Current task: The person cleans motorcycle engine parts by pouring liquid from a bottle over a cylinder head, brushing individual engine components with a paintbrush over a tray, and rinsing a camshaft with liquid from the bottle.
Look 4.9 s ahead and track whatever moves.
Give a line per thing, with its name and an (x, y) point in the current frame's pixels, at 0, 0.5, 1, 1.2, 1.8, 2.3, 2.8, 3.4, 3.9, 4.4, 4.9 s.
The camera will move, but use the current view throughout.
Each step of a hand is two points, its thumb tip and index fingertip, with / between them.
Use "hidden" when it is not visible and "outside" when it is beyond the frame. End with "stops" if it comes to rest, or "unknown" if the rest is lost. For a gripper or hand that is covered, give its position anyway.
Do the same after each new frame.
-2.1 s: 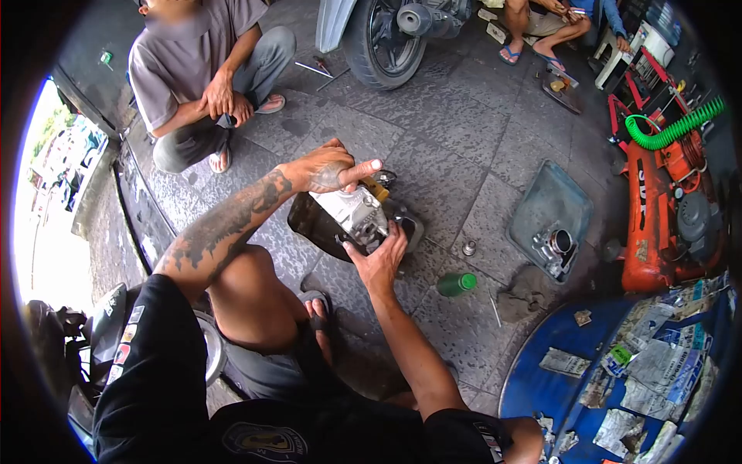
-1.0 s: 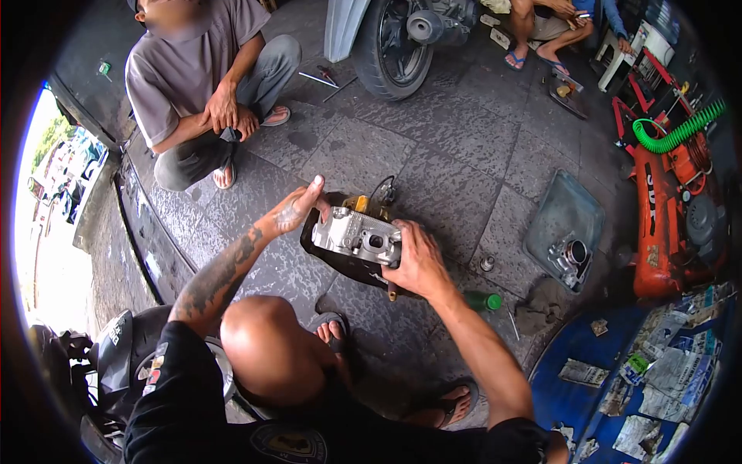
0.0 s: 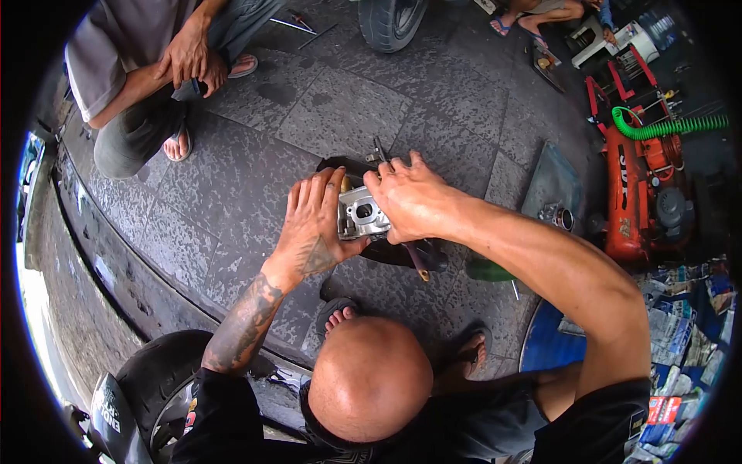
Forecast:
metal cylinder head: (359, 212) (370, 216) (390, 214) (397, 212) (393, 212) (378, 210) (383, 215) (395, 202) (399, 208) (405, 209) (407, 212)
green plastic bottle: (489, 270) (489, 270) (489, 270) (489, 270) (489, 273) (493, 237) (541, 208) (563, 222) (567, 228) (548, 223) (553, 225)
left hand: (360, 241)/(344, 168) (371, 239)/(364, 178) (391, 236)/(382, 184) (380, 238)/(382, 188) (366, 239)/(393, 172) (353, 238)/(380, 178) (364, 240)/(381, 183) (378, 228)/(391, 172) (382, 237)/(393, 185) (384, 228)/(405, 192) (387, 230)/(412, 194)
right hand: (399, 227)/(383, 182) (400, 221)/(387, 177) (410, 231)/(399, 184) (452, 205)/(449, 159) (467, 291)/(494, 265) (503, 266)/(503, 229) (525, 222)/(550, 182) (585, 226)/(563, 201) (601, 229)/(579, 214) (589, 218)/(562, 205) (593, 220)/(567, 207)

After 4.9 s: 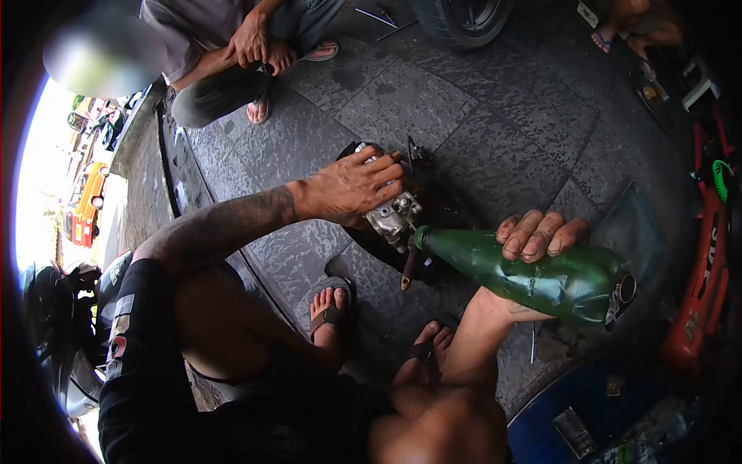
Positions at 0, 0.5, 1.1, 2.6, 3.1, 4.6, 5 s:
green plastic bottle: (531, 271) (506, 278) (519, 276) (520, 301) (519, 258) (525, 251) (524, 244)
left hand: (363, 219)/(393, 187) (365, 225)/(397, 192) (362, 224)/(392, 190) (348, 226)/(387, 182) (346, 226)/(376, 173) (356, 224)/(406, 187) (378, 202)/(417, 181)
right hand: (607, 289)/(560, 250) (596, 294)/(544, 252) (614, 291)/(563, 249) (592, 311)/(553, 279) (588, 277)/(556, 229) (577, 265)/(544, 224) (561, 255)/(544, 224)

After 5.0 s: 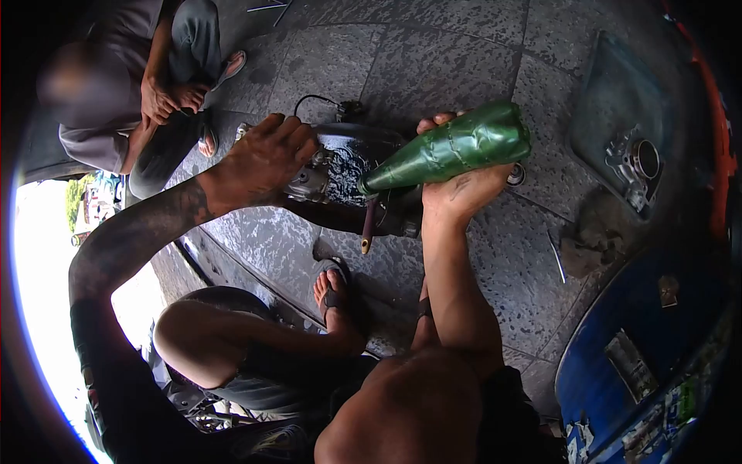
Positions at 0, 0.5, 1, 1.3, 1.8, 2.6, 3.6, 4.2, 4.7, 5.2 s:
metal cylinder head: (294, 172) (297, 178) (290, 187) (290, 188) (297, 174) (293, 181) (299, 182) stops
green plastic bottle: (452, 150) (467, 152) (443, 165) (440, 162) (430, 164) (446, 157) (424, 130) (439, 126) (448, 131) (450, 127)
left hand: (286, 180)/(307, 141) (268, 212)/(289, 164) (255, 199)/(270, 187) (254, 200)/(260, 193) (266, 191)/(276, 187) (260, 199)/(280, 172) (268, 194)/(291, 181) (270, 202)/(283, 194) stops
right hand: (519, 143)/(472, 112) (528, 146)/(482, 114) (521, 154)/(449, 130) (507, 148)/(453, 131) (494, 147)/(450, 141) (526, 138)/(479, 123) (522, 111)/(454, 72) (535, 110)/(480, 82) (546, 114)/(469, 78) (550, 106)/(478, 69)

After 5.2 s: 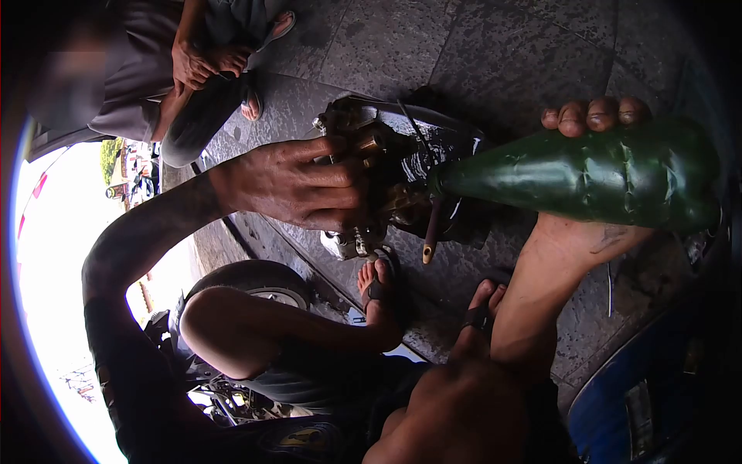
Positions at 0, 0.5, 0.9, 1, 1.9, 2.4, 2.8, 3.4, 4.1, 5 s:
metal cylinder head: (363, 186) (366, 188) (367, 187) (368, 187) (359, 174) (362, 176) (368, 180) (379, 176) (373, 184) (384, 198)
green plastic bottle: (582, 174) (582, 186) (579, 187) (584, 184) (564, 175) (570, 159) (572, 153) (586, 196) (581, 157) (597, 110)
left hand: (325, 204)/(343, 199) (326, 206)/(347, 206) (328, 205)/(352, 204) (327, 206)/(351, 204) (311, 190)/(333, 177) (319, 199)/(340, 192) (325, 199)/(340, 198) (344, 193)/(368, 190) (329, 202)/(354, 199) (350, 202)/(376, 218)
right hand: (688, 192)/(638, 119) (667, 225)/(624, 141) (672, 217)/(629, 139) (677, 206)/(633, 136) (641, 169)/(589, 138) (646, 155)/(602, 121) (652, 158)/(606, 105) (680, 204)/(645, 129) (666, 164)/(617, 112) (684, 118)/(622, 57)

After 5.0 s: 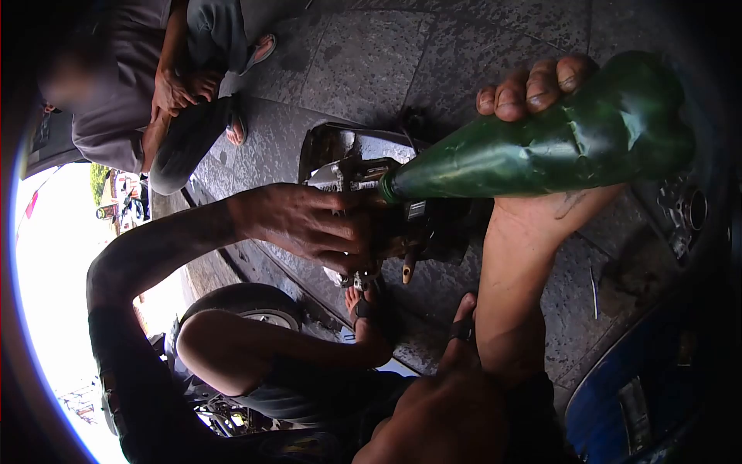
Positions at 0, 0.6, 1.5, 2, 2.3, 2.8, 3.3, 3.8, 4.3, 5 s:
metal cylinder head: (359, 226) (357, 221) (360, 221) (358, 224) (356, 220) (349, 219) (345, 205) (343, 203) (340, 191) (343, 197)
green plastic bottle: (551, 140) (544, 124) (586, 154) (585, 150) (596, 176) (579, 215) (573, 271) (568, 266) (591, 239) (580, 167)
left hand: (329, 232)/(353, 246) (333, 235)/(354, 247) (333, 236)/(357, 251) (332, 235)/(353, 248) (330, 241)/(351, 248) (332, 230)/(360, 237) (329, 226)/(346, 217) (327, 221)/(346, 212) (326, 208)/(346, 210) (317, 216)/(330, 211)
right hand: (649, 136)/(577, 83) (622, 108)/(566, 64) (692, 163)/(626, 100) (690, 156)/(622, 92) (701, 192)/(629, 109) (703, 224)/(637, 155) (694, 234)/(644, 222) (685, 224)/(624, 206) (700, 244)/(652, 184) (666, 166)/(614, 104)

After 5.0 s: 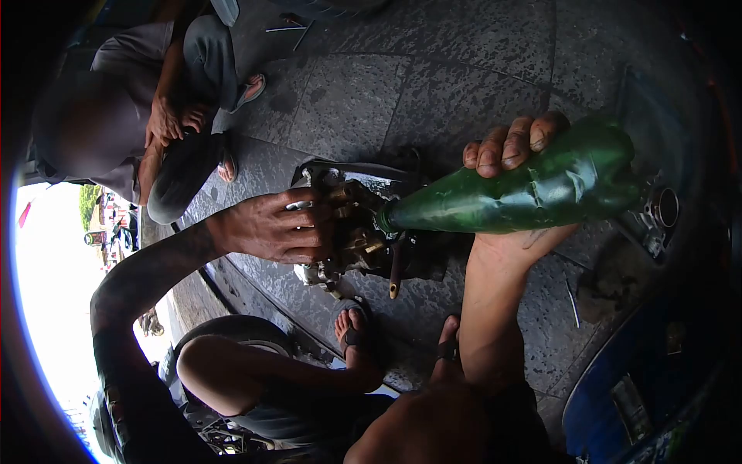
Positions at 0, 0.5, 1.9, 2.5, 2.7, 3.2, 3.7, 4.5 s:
metal cylinder head: (332, 230) (323, 221) (290, 216) (272, 216) (267, 212) (277, 218) (277, 217) (311, 218)
green plastic bottle: (522, 188) (521, 218) (527, 233) (535, 259) (544, 268) (534, 270) (537, 246) (490, 219)
left hand: (310, 246)/(321, 241) (290, 243)/(309, 200) (278, 255)/(238, 181) (253, 258)/(222, 183) (234, 247)/(235, 187) (242, 259)/(246, 198) (251, 254)/(240, 187) (298, 250)/(298, 191)
right hand: (605, 173)/(543, 133) (610, 208)/(551, 179) (624, 222)/(567, 189) (629, 262)/(574, 221) (630, 263)/(595, 237) (630, 226)/(583, 242) (621, 250)/(582, 201) (567, 205)/(514, 166)

